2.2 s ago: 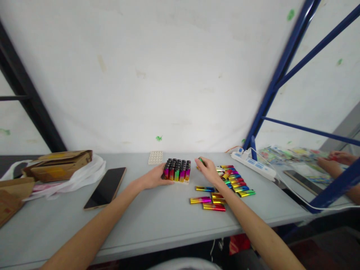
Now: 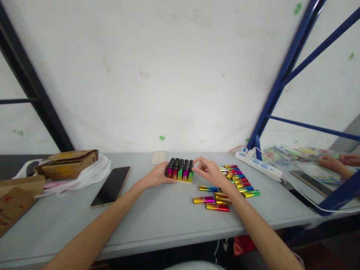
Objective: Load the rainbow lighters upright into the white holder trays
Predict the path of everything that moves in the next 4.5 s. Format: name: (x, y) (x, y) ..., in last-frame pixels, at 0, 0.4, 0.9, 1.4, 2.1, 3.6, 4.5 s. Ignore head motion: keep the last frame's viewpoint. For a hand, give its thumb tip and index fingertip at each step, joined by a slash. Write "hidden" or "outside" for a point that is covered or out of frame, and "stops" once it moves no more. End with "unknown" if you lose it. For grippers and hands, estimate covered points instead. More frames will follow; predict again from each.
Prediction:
white tray full of rainbow lighters: (179, 171) (184, 160) (185, 156) stops
white holder tray: (159, 157) (159, 157) (158, 157) (189, 178) (192, 176) stops
green and gold lighter: (191, 174) (193, 162) (194, 157) stops
magenta and gold lighter: hidden (206, 170) (204, 167) (205, 167) (202, 160) (193, 165) (184, 169)
left hand: (178, 182)/(175, 169) (181, 169)/(178, 155) (164, 168)/(160, 162) (180, 188)/(182, 180) (184, 186)/(182, 172) stops
right hand: (193, 168)/(193, 165) (206, 164)/(206, 160) (202, 168)/(201, 163) (203, 169)/(202, 160) (200, 155)/(197, 161) (191, 161)/(190, 163) (182, 168)/(180, 165)

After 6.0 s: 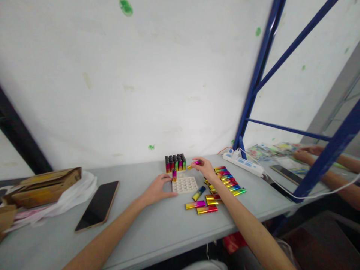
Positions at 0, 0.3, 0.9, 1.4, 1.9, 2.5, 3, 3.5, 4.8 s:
magenta and gold lighter: (193, 164) (192, 166) (189, 164) (190, 168) (189, 169) (183, 174) (178, 177) (175, 179) (175, 179)
blue and gold lighter: (199, 194) (199, 194) (199, 194) (199, 194) (199, 194) (199, 194) (199, 194) (199, 194) (193, 186)
right hand: (191, 164)/(192, 161) (190, 162)/(191, 166) (184, 159)/(187, 168) (185, 166)/(188, 173) (182, 167)/(189, 174) (181, 169)/(183, 176) (175, 178)/(178, 179) (182, 169)/(185, 174) (191, 192)/(190, 188)

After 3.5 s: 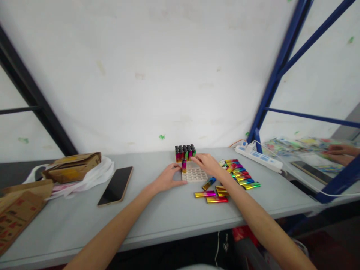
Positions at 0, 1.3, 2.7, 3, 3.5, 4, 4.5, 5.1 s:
blue and gold lighter: (209, 184) (203, 176) (199, 163) (195, 160) (189, 166) (185, 168) stops
red and gold lighter: (217, 200) (217, 200) (217, 200) (217, 200) (217, 200) (217, 200) (214, 198) (213, 180)
magenta and gold lighter: (205, 194) (205, 194) (205, 194) (205, 194) (205, 194) (205, 194) (205, 194) (202, 184)
right hand: (192, 159)/(195, 164) (201, 181)/(199, 178) (193, 160)/(196, 167) (190, 158)/(193, 165) (184, 169)/(188, 170) (190, 169)/(194, 171) (205, 203)/(203, 192) (204, 183)/(203, 183)

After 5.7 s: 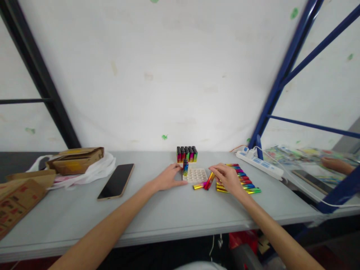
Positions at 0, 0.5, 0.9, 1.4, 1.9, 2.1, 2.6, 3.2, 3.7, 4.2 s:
red and gold lighter: (209, 181) (210, 188) (212, 209) (210, 210) (204, 171) (201, 162) (198, 162) (198, 160) (189, 170) (185, 172)
right hand: (211, 169)/(209, 172) (215, 186)/(215, 190) (203, 197)/(201, 191) (199, 211)/(204, 212) (198, 162)/(202, 172) (195, 155)/(194, 162) (195, 155)/(198, 165) (193, 158)/(195, 165) (188, 169)/(191, 172) (186, 178)/(191, 180)

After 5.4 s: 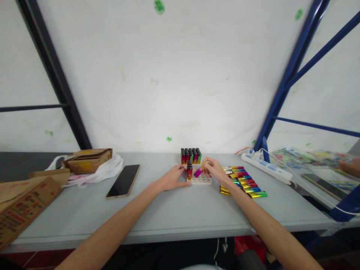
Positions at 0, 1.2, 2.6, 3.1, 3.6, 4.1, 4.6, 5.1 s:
magenta and gold lighter: (201, 170) (203, 166) (200, 168) (193, 176) (190, 176) (185, 175) stops
gold and silver lighter: hidden hidden hidden hidden (223, 170) (223, 170) (219, 168) (216, 153)
left hand: (192, 186)/(191, 172) (192, 185)/(191, 172) (192, 185)/(191, 172) (192, 185)/(192, 172) (192, 185)/(192, 173) (190, 184)/(190, 172) (186, 186)/(184, 174) (188, 186)/(185, 172)
right hand: (204, 167)/(204, 167) (198, 165)/(197, 169) (199, 159)/(196, 167) (192, 172)/(194, 173) (190, 175)/(193, 176) (216, 157)/(214, 161) (220, 170)/(219, 168) (218, 154)/(217, 154)

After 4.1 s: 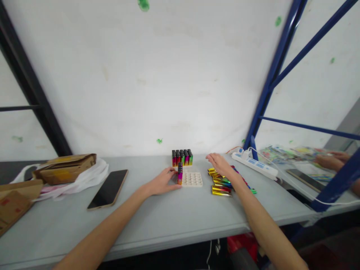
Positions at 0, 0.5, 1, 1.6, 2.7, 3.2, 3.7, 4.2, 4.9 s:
gold and silver lighter: (214, 170) (210, 168) (206, 154) (195, 152) (185, 167) (182, 171) stops
gold and silver lighter: hidden hidden (212, 168) (212, 168) (212, 168) (212, 168) (208, 164) (206, 160) (194, 162)
right hand: (207, 158)/(205, 161) (211, 170)/(210, 169) (209, 154)/(208, 155) (192, 147)/(193, 154) (183, 162)/(187, 168) (182, 168)/(184, 171) (194, 162)/(192, 163) (205, 162)/(205, 161) (194, 154)/(191, 162)

